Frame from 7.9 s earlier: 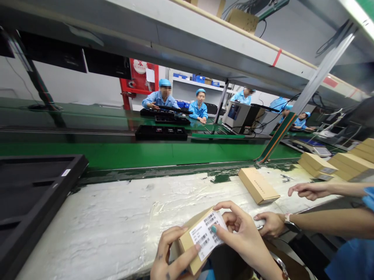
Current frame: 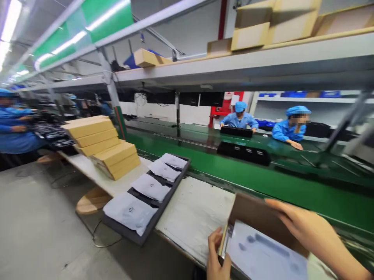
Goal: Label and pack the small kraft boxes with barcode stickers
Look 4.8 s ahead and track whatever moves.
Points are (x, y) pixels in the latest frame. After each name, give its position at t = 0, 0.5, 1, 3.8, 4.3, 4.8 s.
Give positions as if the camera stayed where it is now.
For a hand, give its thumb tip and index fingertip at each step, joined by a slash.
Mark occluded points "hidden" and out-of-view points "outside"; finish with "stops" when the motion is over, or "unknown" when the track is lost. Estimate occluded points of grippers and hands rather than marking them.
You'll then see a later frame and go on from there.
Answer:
small kraft box: (266, 240) (260, 241) (257, 243) (281, 229) stops
white plastic insert tray: (264, 255) (257, 252) (332, 261) (273, 234) stops
device in white pouch: (131, 212) (131, 212) (131, 212) (133, 206) (260, 268) (264, 274)
left hand: (229, 256)/(224, 233) (234, 212)/(232, 200) (228, 216)/(231, 207) (134, 205)/(141, 205) (274, 277)/(287, 257) (258, 265)/(263, 257)
right hand: (278, 215)/(267, 205) outside/(256, 266) outside unknown

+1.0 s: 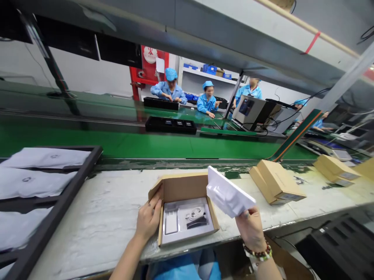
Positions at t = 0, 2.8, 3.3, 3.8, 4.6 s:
small kraft box: (186, 212) (202, 189) stops
white plastic insert tray: (229, 194) (198, 194) stops
device in white pouch: (5, 272) outside (191, 221) (194, 221) (194, 222)
left hand: (159, 201)/(162, 190) outside (195, 246)/(204, 221) (188, 230)/(191, 220) (203, 234)/(205, 223)

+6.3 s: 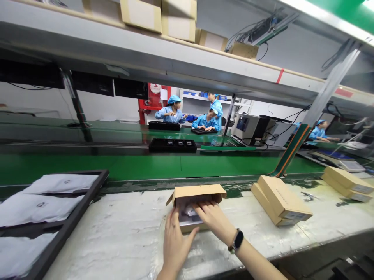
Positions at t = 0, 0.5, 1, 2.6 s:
small kraft box: (196, 208) (197, 207) (201, 211) (198, 222)
device in white pouch: (191, 210) (194, 214) (198, 218) hidden
left hand: (190, 225)/(179, 210) (189, 223)/(179, 210) (161, 236)/(153, 214) (176, 240)/(176, 214)

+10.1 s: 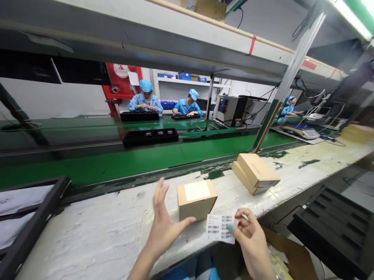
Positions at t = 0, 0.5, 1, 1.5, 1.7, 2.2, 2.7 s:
small kraft box: (196, 200) (198, 234) (194, 232) stops
white barcode sticker: (221, 229) (204, 222) (198, 223) stops
left hand: (190, 217)/(170, 192) (201, 240)/(182, 229) (195, 245)/(181, 235) (193, 245)/(188, 239) stops
right hand: (230, 229)/(237, 222) (211, 207)/(215, 194) (202, 209)/(207, 194) stops

